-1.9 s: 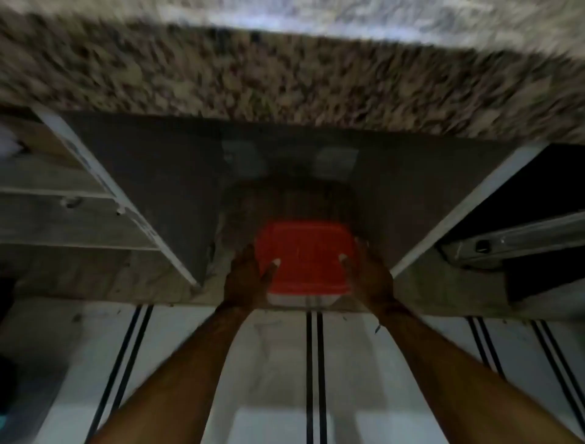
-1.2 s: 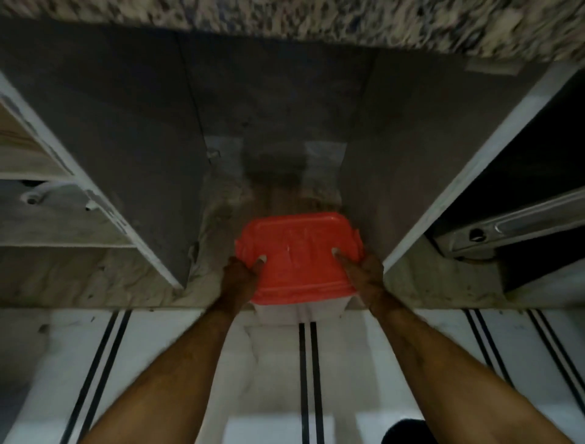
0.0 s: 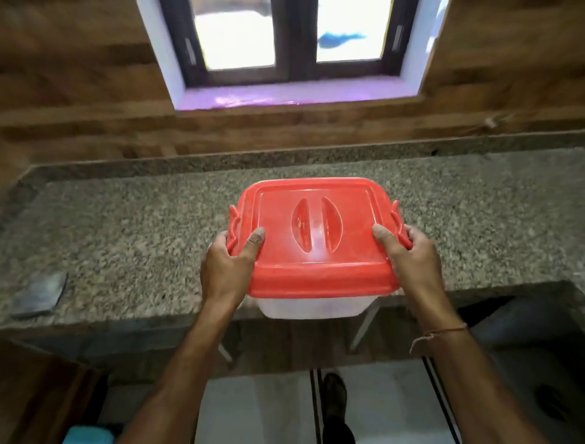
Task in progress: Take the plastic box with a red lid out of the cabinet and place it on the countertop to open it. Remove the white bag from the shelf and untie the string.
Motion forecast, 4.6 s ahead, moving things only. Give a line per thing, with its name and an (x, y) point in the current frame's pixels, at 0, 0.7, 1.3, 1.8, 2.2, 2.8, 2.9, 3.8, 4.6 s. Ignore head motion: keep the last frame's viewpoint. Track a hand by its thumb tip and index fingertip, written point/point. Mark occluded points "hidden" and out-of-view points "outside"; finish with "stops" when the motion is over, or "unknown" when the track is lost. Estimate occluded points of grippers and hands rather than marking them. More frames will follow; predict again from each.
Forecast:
red plastic lid: (317, 236) (301, 189) (302, 193) (302, 185) (322, 158) (406, 200) (395, 212) (376, 236) (376, 236)
clear plastic box with red handles: (316, 302) (312, 209) (303, 177) stops
left hand: (259, 225)/(244, 227) (254, 151)/(260, 184) (237, 162)/(245, 177) (258, 147)/(243, 155) (280, 120)/(259, 124) (376, 160)/(348, 142) (376, 162)/(349, 142) (379, 144)/(344, 132) (117, 153)/(81, 143)
right hand: (377, 225)/(384, 224) (356, 147)/(354, 173) (365, 155)/(358, 165) (346, 137)/(354, 150) (368, 124)/(372, 126) (446, 182)/(449, 177) (434, 190)/(438, 187) (402, 176)/(411, 165) (158, 118)/(158, 113)

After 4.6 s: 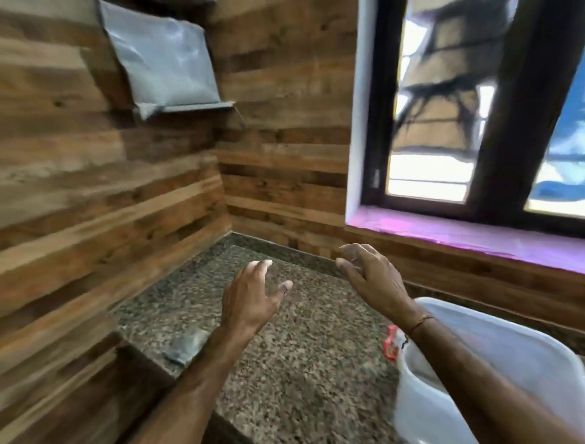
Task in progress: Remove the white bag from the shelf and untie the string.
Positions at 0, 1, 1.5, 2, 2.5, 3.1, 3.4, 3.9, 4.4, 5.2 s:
white bag: (165, 62) (165, 62) (168, 76) (196, 74) (289, 212) (291, 340) (279, 344) (284, 334) (286, 344) (308, 348)
left hand: (292, 281)/(270, 259) (148, 27)/outside (147, 30)/(134, 23) (170, 20)/(153, 23) (271, 170)/(251, 176) (262, 319)/(248, 315) (234, 300)/(223, 298) (236, 326)/(222, 325) (268, 321)/(268, 308) (324, 303)/(315, 303)
right hand: (338, 260)/(339, 252) (182, 43)/(181, 25) (185, 43)/(187, 40) (217, 29)/(240, 31) (328, 172)/(345, 180) (336, 304)/(333, 304) (254, 318)/(255, 306) (234, 313)/(240, 321) (292, 299)/(296, 308) (366, 276)/(368, 285)

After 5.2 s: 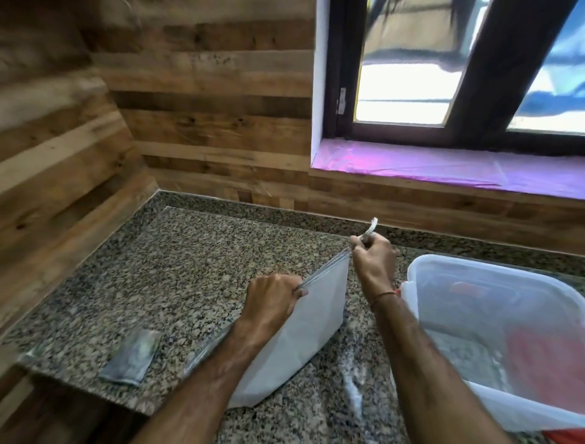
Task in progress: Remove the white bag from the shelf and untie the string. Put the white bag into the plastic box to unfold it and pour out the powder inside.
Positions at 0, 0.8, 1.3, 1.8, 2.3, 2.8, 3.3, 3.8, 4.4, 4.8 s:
white bag: (292, 334) (271, 330) (268, 332) (270, 344) (264, 365) (264, 364) (259, 341) (387, 250) (536, 293) (523, 302)
left hand: (309, 286)/(296, 285) (203, 347)/(190, 342) (184, 342)/(188, 341) (160, 340)/(187, 350) (178, 366)/(192, 365) (220, 347)/(231, 365) (225, 336)/(226, 329) (346, 235)/(340, 227) (519, 311)/(482, 279) (464, 284)/(420, 235)
right hand: (353, 238)/(357, 249) (334, 286)/(332, 286) (335, 301)/(333, 308) (360, 286)/(334, 312) (351, 350)/(340, 321) (298, 335)/(320, 351) (304, 318)/(308, 315) (453, 221)/(453, 207) outside outside

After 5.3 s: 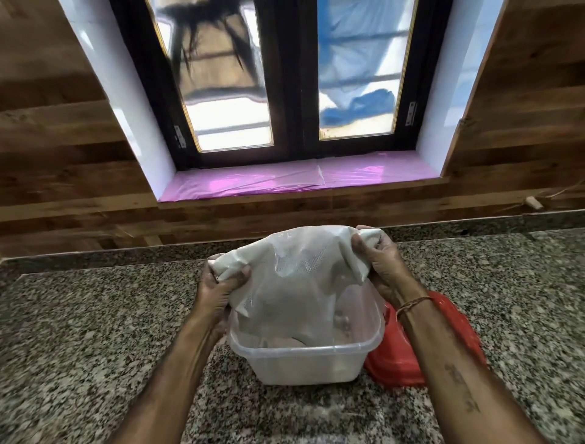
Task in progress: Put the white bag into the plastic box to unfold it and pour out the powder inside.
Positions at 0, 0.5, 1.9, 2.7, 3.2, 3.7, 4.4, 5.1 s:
white bag: (294, 282) (294, 283) (298, 298) (295, 284) (298, 286) (303, 292) (297, 288) (302, 283)
left hand: (252, 271)/(233, 259) (245, 271)/(228, 265) (312, 260)/(297, 237) (282, 225)/(277, 237) (292, 224)/(288, 239) (306, 233)/(297, 242) (293, 238)/(268, 236) (287, 261)/(236, 218)
right hand: (354, 238)/(355, 230) (354, 235)/(361, 228) (366, 238)/(364, 231) (356, 256)/(369, 259) (340, 251)/(352, 250) (344, 238)/(363, 198) (317, 232)/(325, 233) (295, 233)/(302, 238)

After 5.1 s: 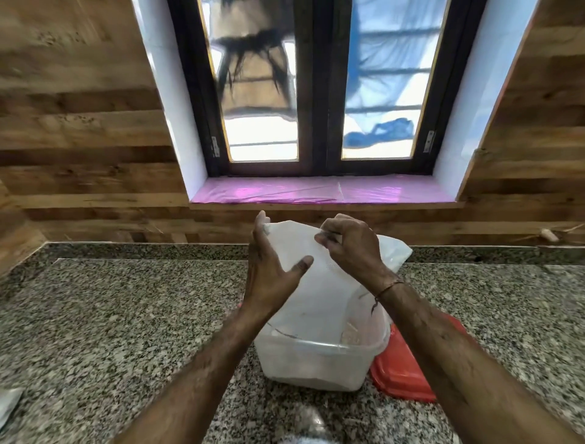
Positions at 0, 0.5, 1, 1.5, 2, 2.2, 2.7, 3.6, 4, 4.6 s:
white bag: (320, 279) (318, 283) (309, 282) (314, 276) (309, 274) (309, 267) (316, 268) (319, 269) (324, 262) (315, 259)
left hand: (308, 257)/(267, 215) (306, 247)/(261, 222) (271, 255)/(269, 255) (262, 255)/(260, 255) (261, 260)/(256, 257) (269, 271)/(257, 266) (257, 261)/(261, 265) (262, 267)/(269, 273) (284, 283)/(280, 272) (262, 260)/(262, 257)
right hand: (317, 234)/(322, 239) (311, 234)/(321, 242) (346, 242)/(361, 242) (389, 247)/(397, 241) (372, 247)/(391, 255) (368, 245)/(378, 240) (376, 253)/(379, 246) (369, 260)/(371, 254) (376, 263)/(374, 258) (367, 253)/(374, 245)

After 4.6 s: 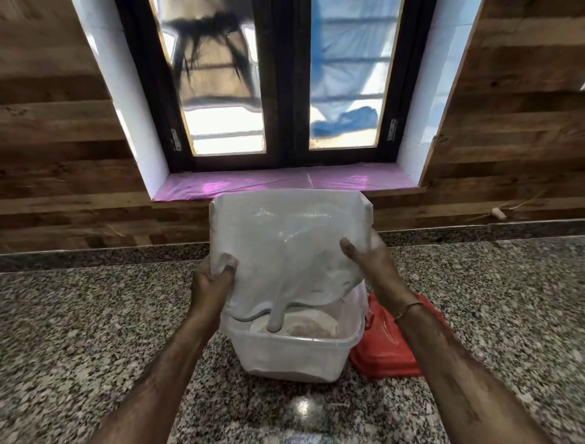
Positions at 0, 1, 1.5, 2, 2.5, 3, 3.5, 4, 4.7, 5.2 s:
white bag: (289, 252) (288, 261) (284, 250) (293, 238) (295, 241) (288, 244) (290, 254) (175, 238) (101, 364) (111, 362)
left hand: (235, 257)/(234, 254) (251, 284)/(241, 280) (237, 263)/(233, 266) (246, 281)/(241, 269) (225, 266)/(216, 257) (235, 273)/(226, 266) (238, 270)/(236, 266) (119, 266)/(121, 267) (47, 404)/(31, 412) (80, 348)/(45, 338)
right hand: (340, 242)/(346, 234) (342, 271)/(352, 274) (346, 268)/(346, 260) (336, 268)/(339, 256) (368, 255)/(369, 255) (348, 264)/(350, 254) (355, 253)/(350, 255) (248, 211)/(244, 214) (169, 342)/(177, 328) (156, 304)/(172, 286)

